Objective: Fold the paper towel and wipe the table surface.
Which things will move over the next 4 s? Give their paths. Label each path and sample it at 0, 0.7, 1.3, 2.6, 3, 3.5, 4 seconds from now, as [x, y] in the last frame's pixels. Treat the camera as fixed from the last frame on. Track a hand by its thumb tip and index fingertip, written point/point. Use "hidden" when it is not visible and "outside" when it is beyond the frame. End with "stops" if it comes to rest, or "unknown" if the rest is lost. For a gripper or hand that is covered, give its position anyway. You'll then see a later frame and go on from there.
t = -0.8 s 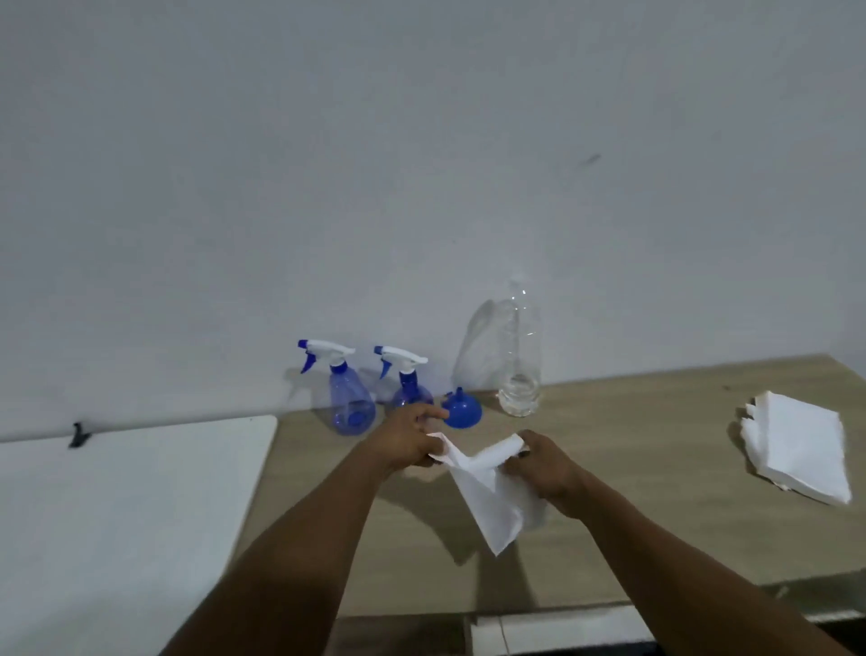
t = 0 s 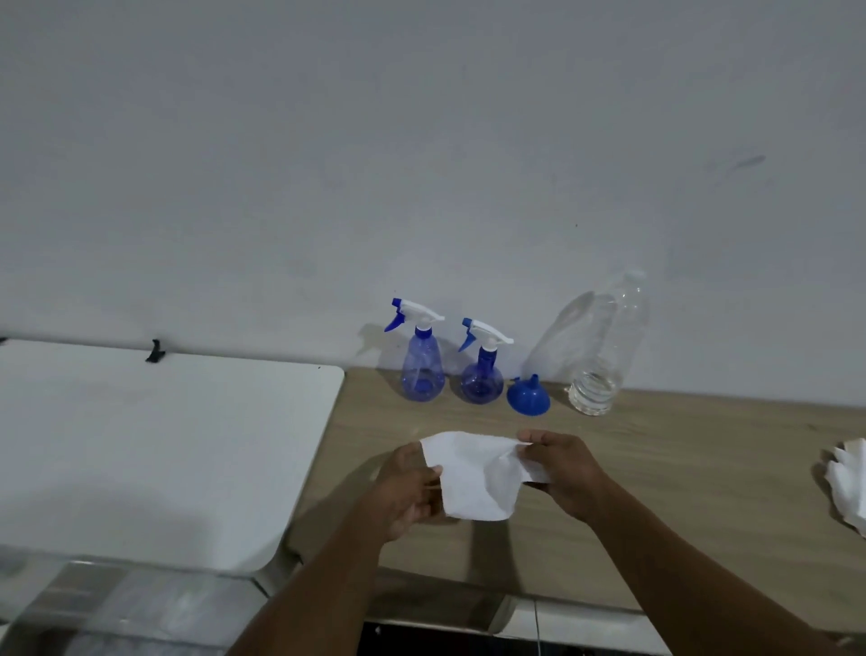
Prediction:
white paper towel: [479, 475] [481, 481] [431, 405] [448, 425] [475, 425] [573, 443] [640, 491]
left hand: [444, 476]/[435, 449] [430, 468]/[427, 462] [377, 399]/[377, 400] [371, 457]/[376, 433] [405, 469]/[409, 445] [489, 483]/[491, 459] [519, 507]/[514, 482]
right hand: [519, 452]/[516, 440] [522, 454]/[518, 454] [474, 395]/[471, 392] [414, 446]/[418, 413] [439, 449]/[448, 417] [562, 453]/[561, 428] [599, 484]/[624, 467]

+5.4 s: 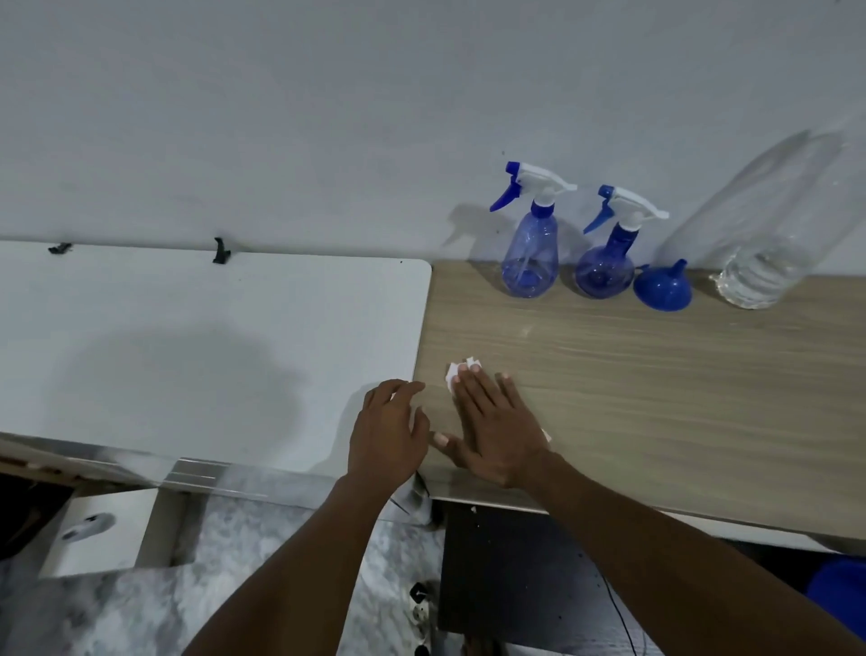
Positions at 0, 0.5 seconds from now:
white paper towel: [471, 380] [536, 421]
left hand: [416, 413]/[420, 388] [479, 435]/[481, 409]
right hand: [439, 431]/[458, 372] [532, 486]/[532, 416]

